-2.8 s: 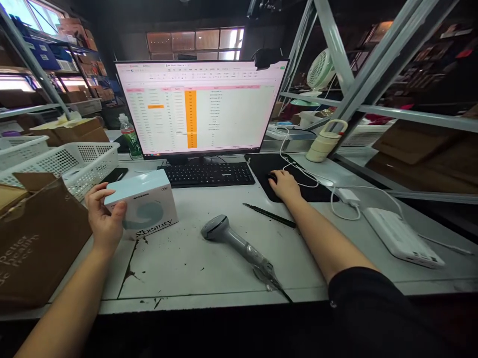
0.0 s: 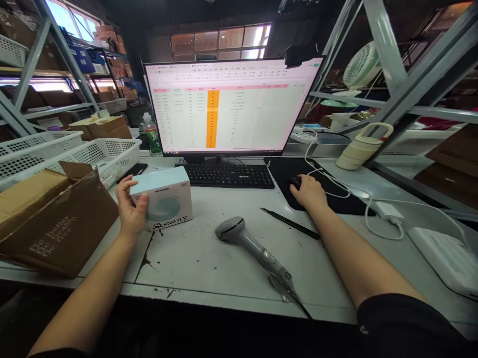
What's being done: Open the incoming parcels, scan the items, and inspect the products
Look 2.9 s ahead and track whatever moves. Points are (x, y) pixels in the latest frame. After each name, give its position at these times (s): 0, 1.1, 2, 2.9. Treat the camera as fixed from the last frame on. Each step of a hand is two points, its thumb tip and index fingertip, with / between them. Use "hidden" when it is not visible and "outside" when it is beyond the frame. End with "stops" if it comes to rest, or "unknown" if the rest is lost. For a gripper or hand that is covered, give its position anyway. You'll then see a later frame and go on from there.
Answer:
light blue beauty product box: (163, 199) (164, 199) (166, 198) (176, 200)
black computer mouse: (298, 185) (296, 186) (301, 202) (301, 202)
left hand: (147, 195)/(136, 183) (151, 197)/(136, 184) (160, 202)/(133, 177) (158, 219)/(135, 204)
right hand: (291, 185)/(297, 177) (290, 184)/(291, 179) (257, 175)/(263, 153) (234, 217)/(196, 197)

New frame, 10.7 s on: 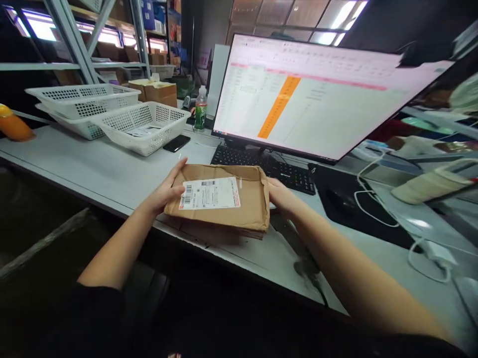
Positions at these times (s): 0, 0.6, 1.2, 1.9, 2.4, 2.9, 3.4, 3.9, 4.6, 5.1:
cardboard parcel with red tape: (218, 200) (230, 205) (230, 207) (221, 206) (226, 206) (208, 189) (194, 175) (225, 221) (236, 201) (235, 203)
gray barcode scanner: (293, 244) (316, 221) (309, 187) (307, 224) stops
slim black knife: hidden hidden hidden hidden hidden (310, 217) (271, 185) (252, 185) (270, 249) (260, 238)
left hand: (181, 184)/(184, 158) (195, 198)/(198, 180) (192, 199)/(198, 189) (187, 199)/(190, 191) (191, 199)/(192, 191) (170, 191)/(170, 184) (164, 184)/(164, 179) unknown
right hand: (253, 177)/(242, 180) (301, 203)/(289, 201) (295, 185)/(281, 179) (305, 199)/(295, 198) (297, 190)/(289, 187) (322, 219)/(315, 208) (267, 185)/(267, 185) (242, 185)/(241, 187) (281, 256)/(262, 244) (266, 247)/(248, 232)

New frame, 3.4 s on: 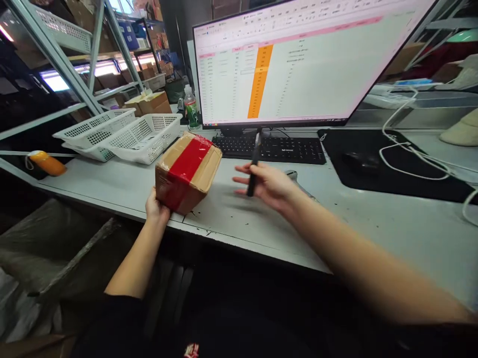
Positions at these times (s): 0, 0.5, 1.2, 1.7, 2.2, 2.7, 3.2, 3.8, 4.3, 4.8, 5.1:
cardboard parcel with red tape: (187, 173) (212, 207) (216, 187) (215, 190) (216, 189) (216, 189) (217, 189) (217, 188) (217, 188) (204, 190) (207, 195)
slim black knife: (254, 165) (233, 170) (252, 225) (243, 217) (264, 217) (256, 219) (262, 222) (257, 219) (262, 214) (257, 219) (235, 179)
right hand: (249, 167)/(249, 167) (221, 171)/(224, 174) (261, 230)/(241, 222) (247, 223)/(229, 213) (274, 221)/(256, 212) (258, 222)/(243, 213) (262, 222)/(249, 214) (260, 221)/(247, 215) (262, 218)/(252, 207) (255, 203)/(246, 206) (232, 159)/(231, 165)

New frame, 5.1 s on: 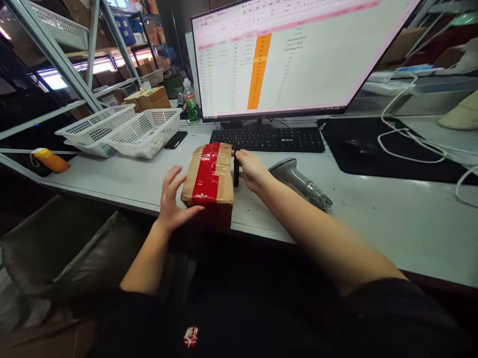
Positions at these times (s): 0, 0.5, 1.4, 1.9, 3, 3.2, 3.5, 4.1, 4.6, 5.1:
cardboard parcel with red tape: (209, 183) (227, 179) (233, 179) (239, 178) (230, 180) (228, 177) (213, 181) (208, 180) (222, 181) (225, 185)
slim black knife: (236, 168) (259, 215) (280, 206) (261, 211) (271, 177) (283, 145) (269, 158) (279, 153) (353, 177) (359, 197)
left hand: (205, 211)/(194, 188) (217, 200)/(216, 182) (221, 201)/(223, 186) (229, 196)/(231, 182) (207, 187)/(204, 169) (213, 189)/(212, 175) (212, 188)/(212, 176) (214, 188)/(212, 175) (214, 177)/(214, 166) (224, 163)/(231, 158)
right hand: (233, 148)/(232, 154) (259, 217)/(241, 210) (275, 208)/(260, 197) (259, 214)/(244, 205) (268, 166)/(261, 161) (272, 154)/(260, 142) (222, 168)/(223, 174) (232, 166)/(234, 178) (330, 170)/(341, 178) (237, 182)/(233, 172)

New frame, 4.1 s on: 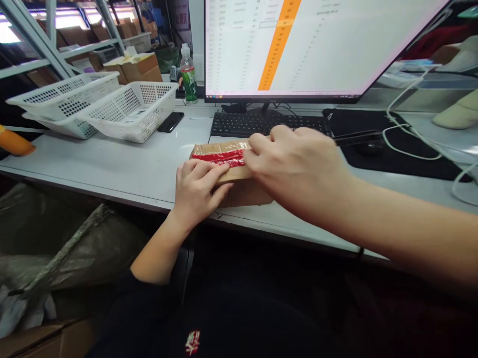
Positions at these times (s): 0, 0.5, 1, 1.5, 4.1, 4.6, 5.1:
cardboard parcel with red tape: (228, 172) (250, 174) (250, 177) (250, 166) (120, 143) (131, 136) (131, 136)
slim black knife: (340, 140) (375, 170) (395, 194) stops
light blue oval zip pouch: hidden hidden hidden (247, 164) (257, 180) (261, 181) (248, 201)
left hand: (230, 180)/(227, 165) (235, 167)/(231, 154) (241, 150)/(247, 144) (230, 134)/(234, 135) (128, 172)/(95, 160) (189, 193)/(156, 163) (237, 203)/(219, 174)
right hand: (260, 155)/(257, 169) (353, 163)/(359, 171) (261, 175)/(255, 161) (275, 205)/(256, 203) (279, 173)/(268, 172) (268, 213)/(300, 180) (300, 209)/(302, 202)

